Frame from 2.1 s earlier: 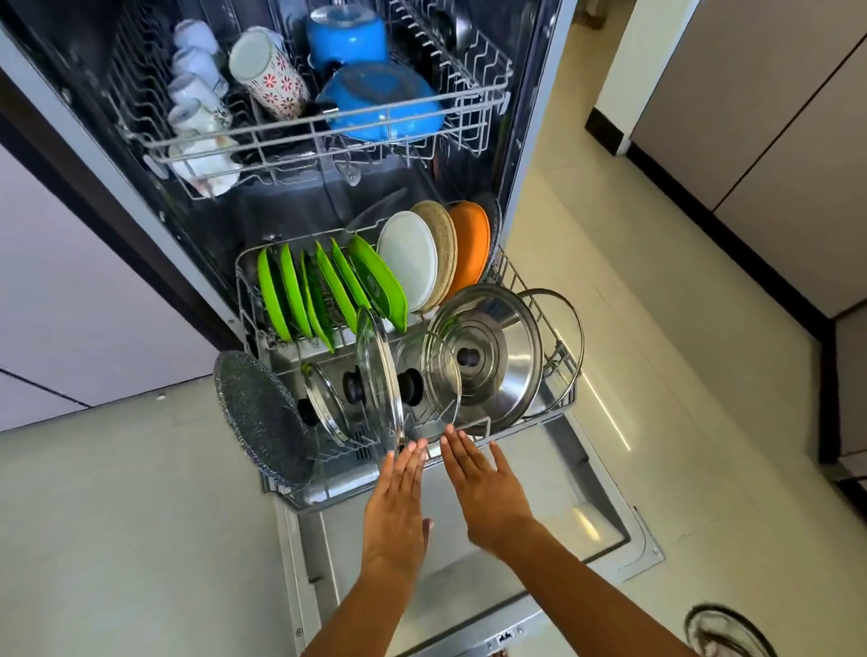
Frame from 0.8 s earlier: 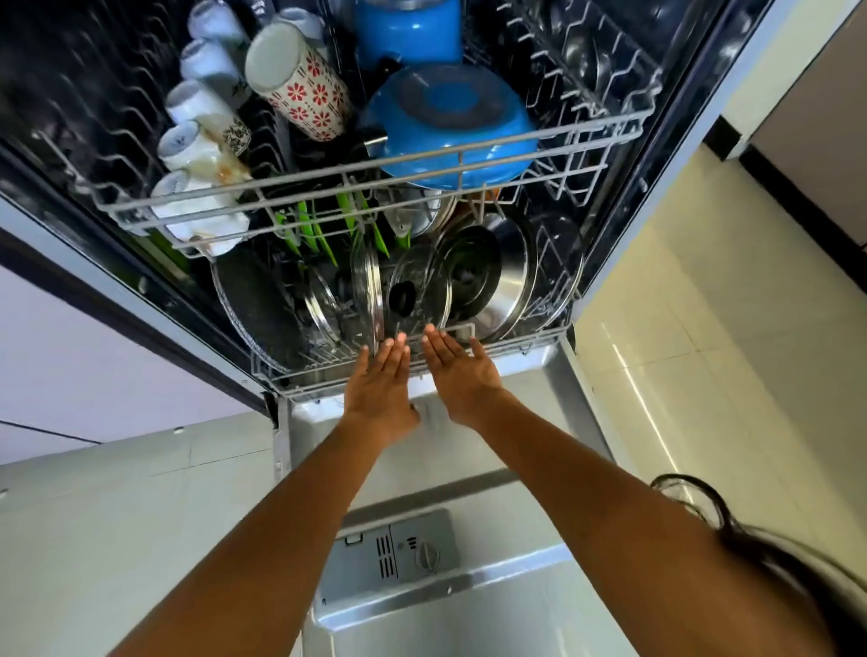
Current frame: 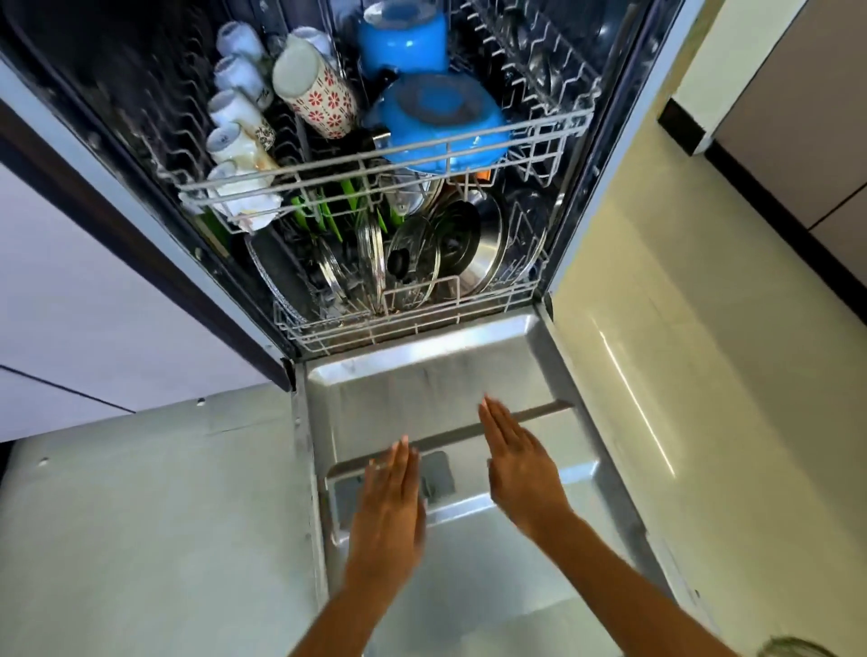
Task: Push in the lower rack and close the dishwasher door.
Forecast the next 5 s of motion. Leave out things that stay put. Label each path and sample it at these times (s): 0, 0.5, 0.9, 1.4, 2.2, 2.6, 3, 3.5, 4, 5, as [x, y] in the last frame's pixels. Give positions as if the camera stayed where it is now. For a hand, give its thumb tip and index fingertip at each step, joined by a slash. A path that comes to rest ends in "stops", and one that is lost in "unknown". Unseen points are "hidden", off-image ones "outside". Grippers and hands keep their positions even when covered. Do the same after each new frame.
steel dishwasher door: [467, 494] [467, 494] [466, 456] [466, 458] [472, 482] [479, 376] [448, 309] [429, 264] [413, 229] [385, 196]
left hand: [423, 486]/[409, 453] outside outside outside outside outside/[366, 576] [283, 397]/[295, 269] [176, 106]/[201, 5] outside outside
right hand: [495, 479]/[485, 410] outside outside outside outside [604, 511]/[500, 311] [535, 364]/[515, 202] [481, 81]/outside outside outside

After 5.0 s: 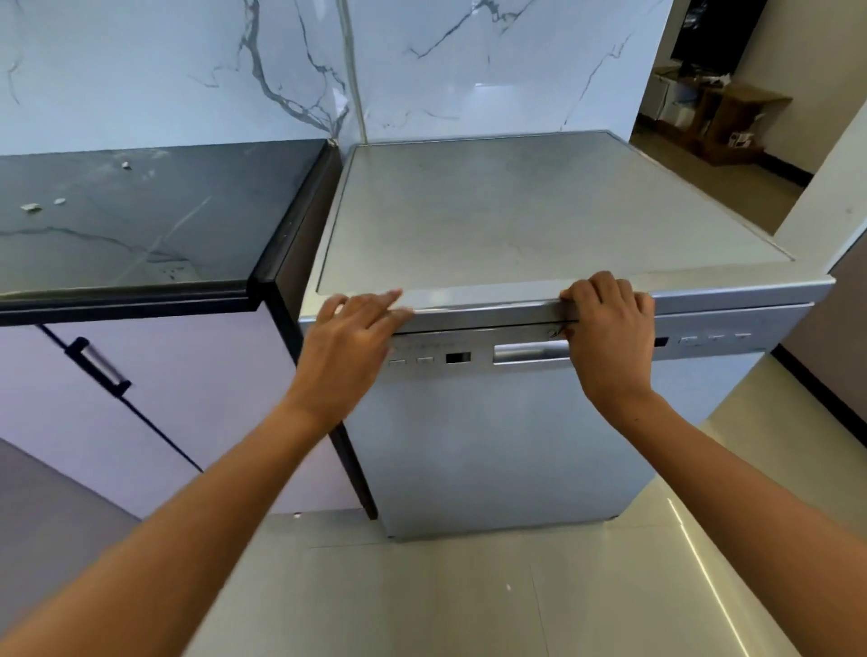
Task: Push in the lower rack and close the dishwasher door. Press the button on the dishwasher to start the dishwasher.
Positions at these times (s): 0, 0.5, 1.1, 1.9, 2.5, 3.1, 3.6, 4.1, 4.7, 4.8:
steel dishwasher door: [522, 427] [547, 427] stops
left hand: [382, 348]/[402, 302] [334, 352]/[354, 300] [334, 353]/[352, 303] [333, 353]/[351, 301] [331, 353]/[351, 300] [325, 354]/[351, 300] stops
right hand: [581, 320]/[575, 298] [447, 462]/[419, 403] [381, 423]/[369, 354] [387, 420]/[375, 358] [403, 422]/[377, 350] [424, 487]/[419, 438] [419, 546]/[427, 509] [416, 527]/[422, 479] [423, 505]/[421, 452] [429, 496]/[431, 443]

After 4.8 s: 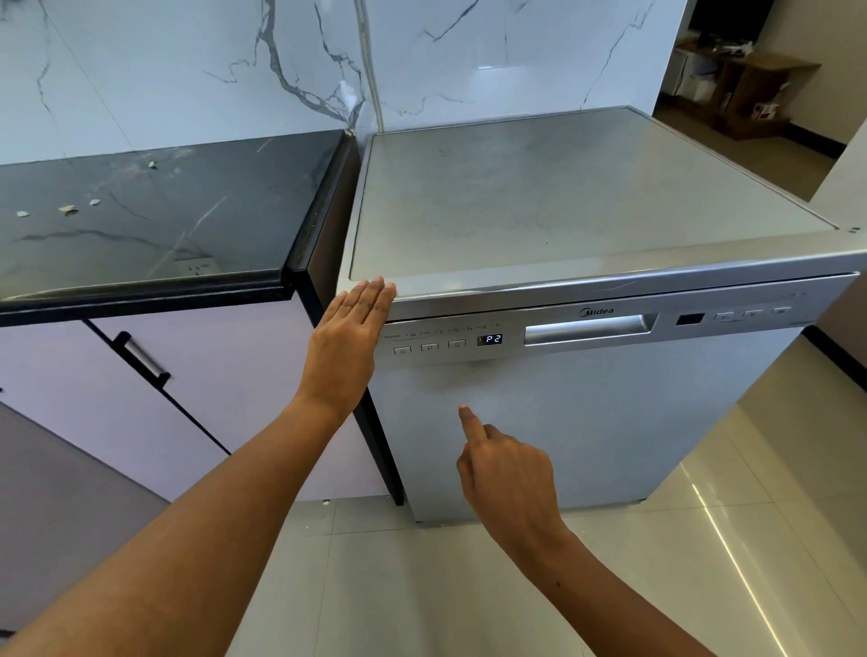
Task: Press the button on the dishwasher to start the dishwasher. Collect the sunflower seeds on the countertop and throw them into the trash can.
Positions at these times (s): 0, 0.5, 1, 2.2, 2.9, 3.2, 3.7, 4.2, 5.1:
left hand: [356, 344]/[381, 290] [109, 416]/[79, 301] unknown
right hand: [465, 476]/[465, 426] [422, 365]/[415, 256] outside outside outside outside outside outside outside

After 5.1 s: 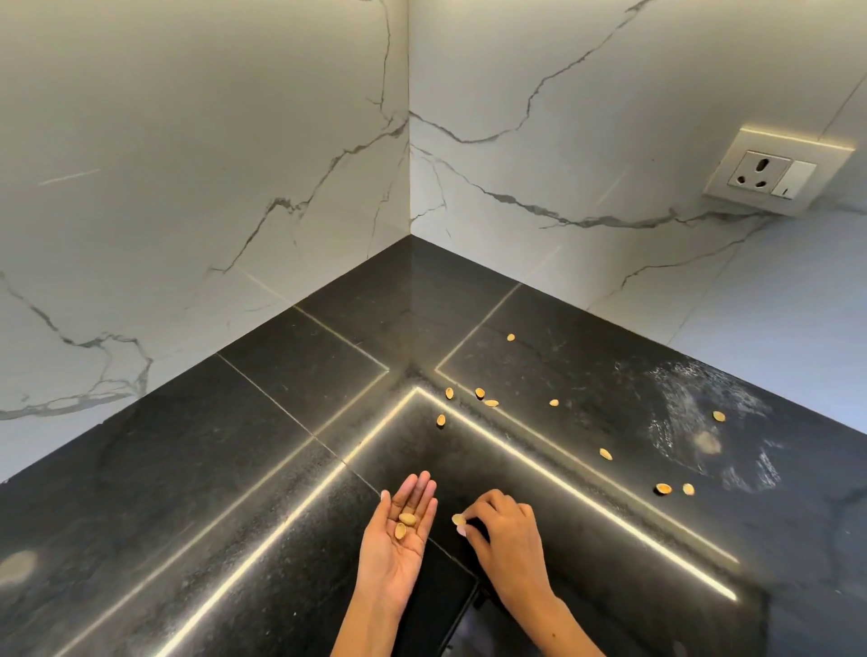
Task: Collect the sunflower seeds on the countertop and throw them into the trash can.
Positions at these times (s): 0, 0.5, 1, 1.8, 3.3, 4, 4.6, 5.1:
tan seed shell: [458, 520] [423, 492] hidden hidden hidden hidden hidden hidden
tan seed shell: [440, 420] [440, 420] [435, 414] [441, 439] hidden hidden hidden hidden
tan seed shell: [480, 393] [480, 393] [480, 393] [480, 393] [480, 393] [447, 449] hidden hidden
tan seed shell: [490, 402] [490, 402] [490, 402] [490, 402] [490, 402] [490, 402] [490, 402] [513, 441]
left hand: [392, 491]/[423, 482] [407, 468]/[435, 457] [382, 466]/[406, 454] [420, 446]/[441, 435] [439, 423]/[459, 412] [438, 433]/[459, 423] [445, 440]/[468, 429] [453, 445]/[476, 436]
right hand: [456, 537]/[460, 526] [437, 484]/[436, 470] [444, 443]/[428, 407] [454, 447]/[440, 433] [508, 416]/[491, 397] [486, 428]/[475, 413] [508, 438]/[500, 409] [518, 481]/[511, 463]

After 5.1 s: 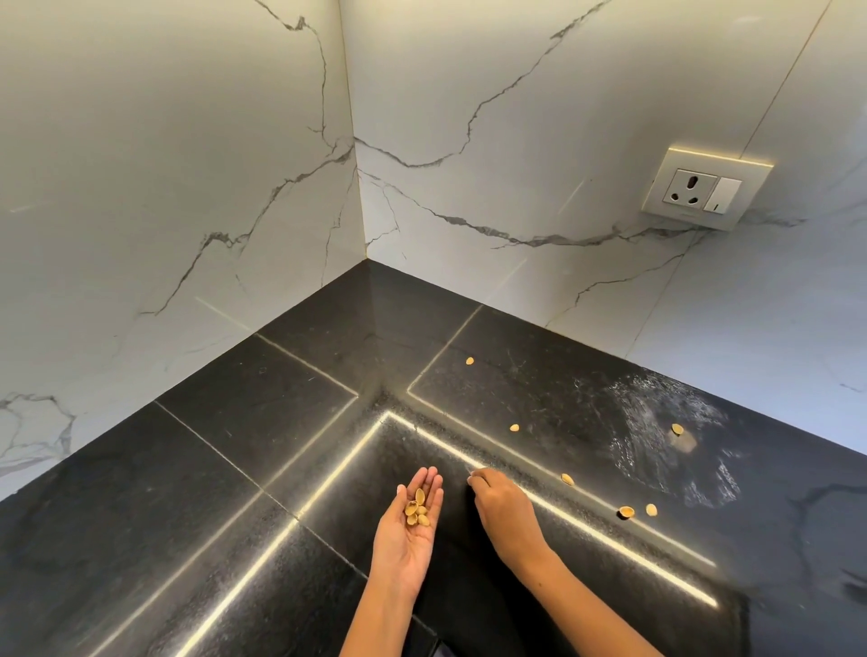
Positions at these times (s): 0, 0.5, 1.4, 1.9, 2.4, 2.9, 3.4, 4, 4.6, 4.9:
tan seed shell: [471, 474] [429, 473] hidden hidden hidden hidden hidden hidden hidden hidden
tan seed shell: [469, 360] [469, 360] [476, 392] [481, 411] hidden hidden hidden hidden hidden hidden
tan seed shell: [515, 428] [515, 428] hidden hidden hidden [516, 458] [502, 480] hidden hidden hidden
tan seed shell: [566, 478] [566, 478] [566, 478] [566, 478] [566, 478] [566, 478] [566, 478] [575, 508] [605, 523] hidden
left hand: [406, 487]/[430, 474] [419, 476]/[449, 465] [432, 381]/[455, 369] [431, 423]/[456, 410] [450, 434]/[474, 424] [454, 461]/[481, 452] [487, 478]/[513, 476] [508, 501]/[537, 494] [561, 512]/[594, 506] [554, 515]/[584, 508]
right hand: [479, 516]/[471, 498] [455, 470]/[447, 464] [477, 374]/[467, 342] [484, 462]/[482, 449] [505, 423]/[499, 407] [520, 493]/[515, 476] [514, 493]/[503, 479] [580, 562]/[577, 538] [618, 531]/[612, 525] [630, 544]/[617, 517]

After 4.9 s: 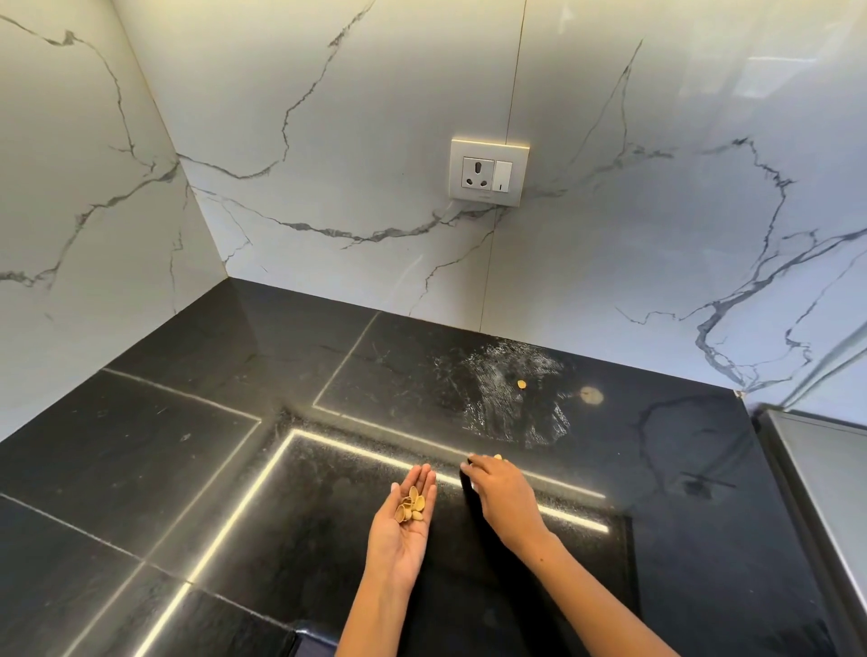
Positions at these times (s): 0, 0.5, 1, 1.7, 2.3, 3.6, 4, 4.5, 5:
tan seed shell: [469, 462] [453, 483] hidden hidden hidden hidden hidden hidden hidden
tan seed shell: [497, 456] [497, 456] [495, 467] [515, 493] [516, 490] [511, 463] [528, 449] hidden hidden
tan seed shell: [522, 383] [522, 383] [522, 383] [522, 383] [522, 383] [522, 383] [522, 383] [522, 383] [537, 413]
left hand: [399, 485]/[424, 472] [435, 477]/[459, 469] [433, 477]/[458, 467] [457, 482]/[482, 472] [457, 486]/[483, 476] [462, 482]/[489, 475] [494, 462]/[520, 455] [482, 422]/[506, 414] [492, 426]/[516, 422]
right hand: [478, 494]/[464, 472] [459, 481]/[449, 466] [498, 507]/[492, 485] [519, 516]/[519, 505] [516, 517]/[518, 503] [517, 457]/[515, 466] [539, 445]/[530, 446] [530, 430]/[520, 410] [537, 455]/[536, 438]

